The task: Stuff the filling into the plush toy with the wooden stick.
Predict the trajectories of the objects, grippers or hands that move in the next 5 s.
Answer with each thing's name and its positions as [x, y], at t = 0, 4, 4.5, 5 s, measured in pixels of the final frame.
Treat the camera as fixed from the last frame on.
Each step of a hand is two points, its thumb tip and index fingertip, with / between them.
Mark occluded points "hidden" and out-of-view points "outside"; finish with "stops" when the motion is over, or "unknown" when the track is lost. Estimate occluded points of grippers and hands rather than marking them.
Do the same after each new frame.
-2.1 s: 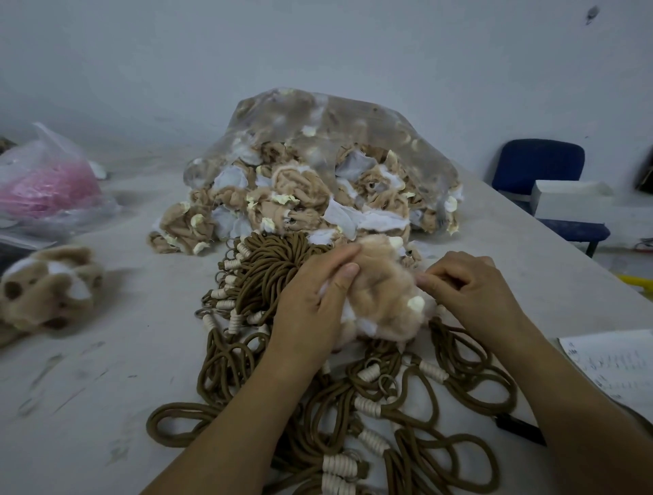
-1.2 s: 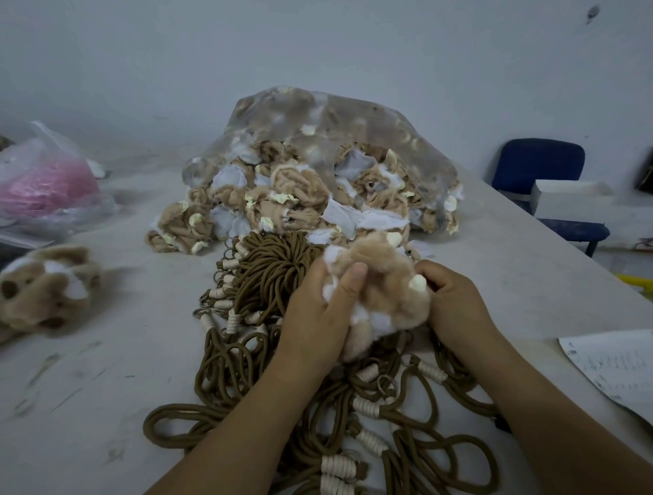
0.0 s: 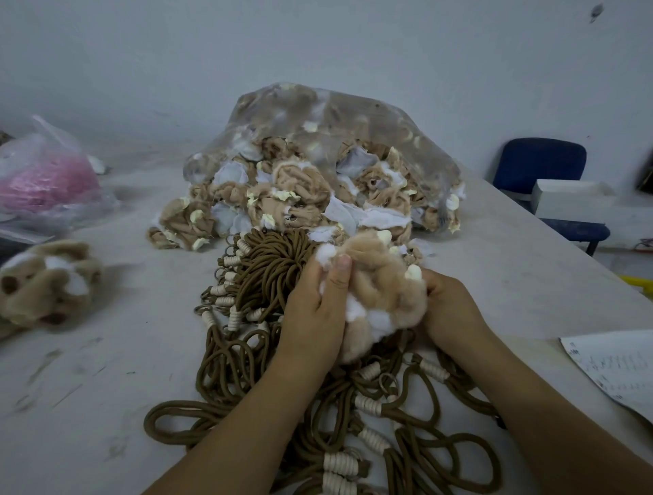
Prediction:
left hand: [345, 257]/[358, 263] [341, 255]/[356, 273] [336, 257]/[357, 277] [336, 247]/[352, 264]
right hand: [394, 293]/[395, 304] [403, 301]/[396, 306] [397, 274]/[407, 304] [394, 277]/[405, 305]

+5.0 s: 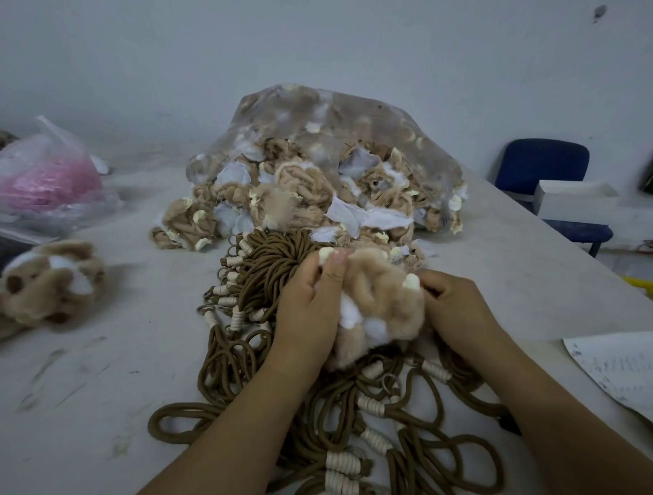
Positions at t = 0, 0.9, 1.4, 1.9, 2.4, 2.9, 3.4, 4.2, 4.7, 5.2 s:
tan and white plush toy with cord loop: [375, 302] [390, 277] [376, 280] [380, 300] [383, 302] [388, 311] [379, 294] [380, 292] [375, 286] [377, 288]
left hand: [338, 247]/[355, 264] [388, 287]/[369, 239] [347, 289]/[360, 263] [386, 287]/[358, 280] [371, 263]/[355, 287] [390, 287]/[376, 282] [362, 257]/[353, 279] [370, 272]/[383, 292] [347, 258]/[353, 266] [354, 259]/[358, 253]
right hand: [396, 278]/[408, 306] [423, 253]/[408, 297] [408, 273]/[439, 303] [403, 280]/[426, 306] [410, 281]/[431, 300] [395, 282]/[414, 308] [408, 265]/[412, 291] [391, 285]/[378, 291] [419, 262]/[417, 286] [412, 270]/[414, 292]

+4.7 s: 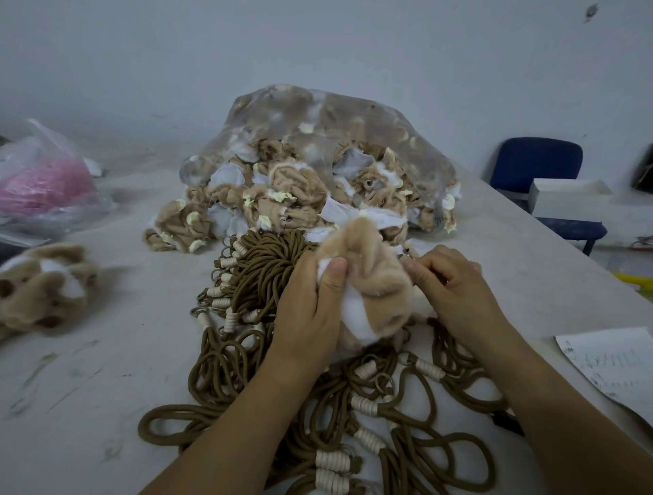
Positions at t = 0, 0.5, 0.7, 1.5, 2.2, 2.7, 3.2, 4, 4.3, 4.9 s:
tan and white plush toy with cord loop: [367, 286] [369, 288] [367, 289] [369, 288] [368, 292] [374, 298] [368, 286] [367, 289] [367, 281] [369, 282]
left hand: [339, 259]/[346, 266] [346, 259]/[350, 254] [346, 261]/[349, 251] [355, 261]/[350, 249] [343, 259]/[350, 252] [353, 268]/[360, 271] [348, 259]/[357, 267] [345, 265]/[345, 263] [347, 255]/[348, 257] [345, 261]/[351, 269]
right hand: [411, 262]/[409, 285] [404, 269]/[407, 292] [409, 269]/[403, 289] [386, 279]/[384, 295] [409, 267]/[410, 287] [394, 270]/[399, 293] [390, 273]/[384, 286] [404, 257]/[409, 276] [383, 277]/[376, 293] [397, 261]/[402, 293]

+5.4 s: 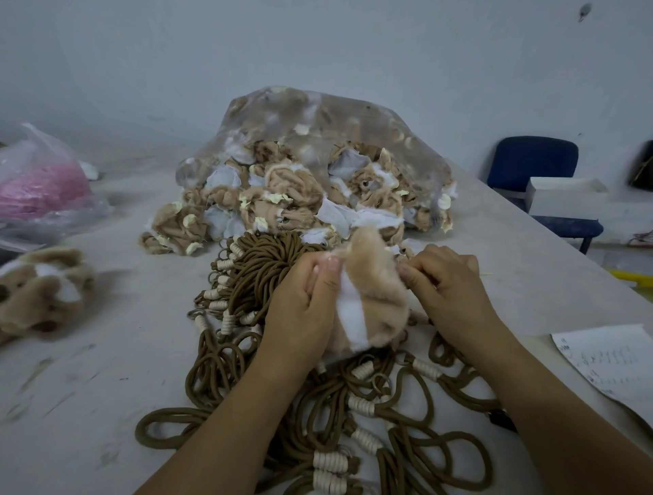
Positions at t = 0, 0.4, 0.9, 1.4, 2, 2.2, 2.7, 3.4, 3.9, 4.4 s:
tan and white plush toy with cord loop: [365, 293] [370, 292] [360, 291] [355, 290] [358, 292] [350, 284] [357, 280] [354, 288] [357, 296] [366, 306]
wooden stick: [434, 270] hidden hidden hidden hidden hidden hidden [420, 272] [419, 272] hidden
left hand: [337, 256]/[348, 268] [361, 266]/[367, 283] [331, 256]/[338, 277] [317, 251]/[333, 283] [320, 257]/[333, 284] [305, 251]/[323, 274] [322, 254]/[331, 277] [309, 254]/[330, 277] [311, 254]/[331, 275] [328, 263]/[346, 281]
right hand: [395, 261]/[401, 285] [373, 298]/[365, 290] [385, 281]/[388, 296] [393, 274]/[415, 302] [395, 277]/[409, 302] [385, 279]/[403, 302] [383, 278]/[385, 306] [402, 266]/[390, 275] [404, 266]/[396, 273] [391, 277]/[381, 291]

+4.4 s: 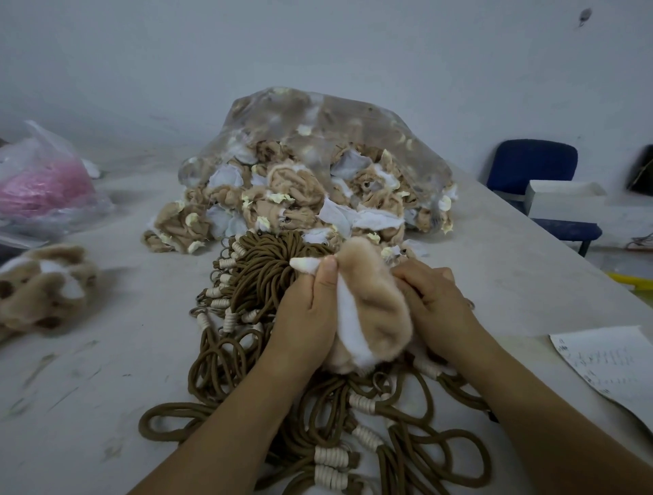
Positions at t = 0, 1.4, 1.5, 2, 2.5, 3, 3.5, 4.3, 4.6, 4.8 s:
tan and white plush toy with cord loop: [367, 304] [353, 293] [354, 293] [365, 308] [363, 253] [365, 262] [398, 316] [393, 311] [394, 312] [386, 302]
wooden stick: hidden hidden hidden hidden hidden [439, 255] [394, 236] [403, 238] [389, 243] [377, 253]
left hand: [331, 262]/[348, 280] [307, 248]/[330, 270] [310, 251]/[333, 265] [331, 257]/[349, 284] [333, 257]/[325, 229] [339, 238]/[337, 265] [397, 292]/[383, 301] [387, 284]/[386, 287] [392, 285]/[397, 278] [397, 288]/[378, 280]
right hand: [393, 276]/[382, 290] [395, 280]/[395, 296] [396, 279]/[395, 297] [381, 296]/[377, 308] [401, 262]/[406, 292] [459, 264]/[465, 285] [390, 281]/[392, 288] [389, 286]/[388, 282] [384, 292]/[392, 289] [386, 293]/[395, 286]

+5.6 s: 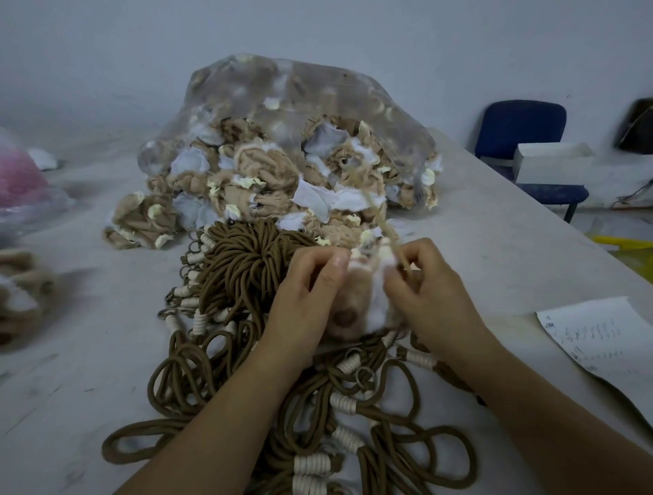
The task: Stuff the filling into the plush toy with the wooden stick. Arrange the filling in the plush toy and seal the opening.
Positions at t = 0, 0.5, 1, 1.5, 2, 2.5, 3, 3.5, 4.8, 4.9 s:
tan and white plush toy with cord loop: [361, 294] [398, 262] [328, 251] [378, 241] [443, 192] [446, 219] [467, 223] stops
wooden stick: [390, 235] [483, 192] [431, 224] [419, 258] [407, 290] stops
unstuffed tan plush shell: [339, 232] [339, 232] [339, 232] [339, 232] [339, 232] [339, 232] [339, 232] [351, 223] [320, 214] [325, 220]
left hand: [344, 260]/[356, 258] [372, 279]/[373, 274] [338, 249]/[322, 235] [344, 288]/[370, 251] [348, 294]/[366, 290] [346, 292]/[362, 292] [346, 292]/[363, 295] [345, 289]/[361, 287] [292, 230]/[342, 236] [275, 224]/[334, 227]
right hand: [381, 266]/[387, 265] [430, 238]/[424, 237] [410, 232]/[395, 252] [375, 272]/[368, 270] [462, 210]/[468, 225] [410, 244]/[410, 228] [411, 253]/[412, 264] [354, 235]/[357, 220] [317, 241]/[307, 234] [289, 266]/[281, 260]

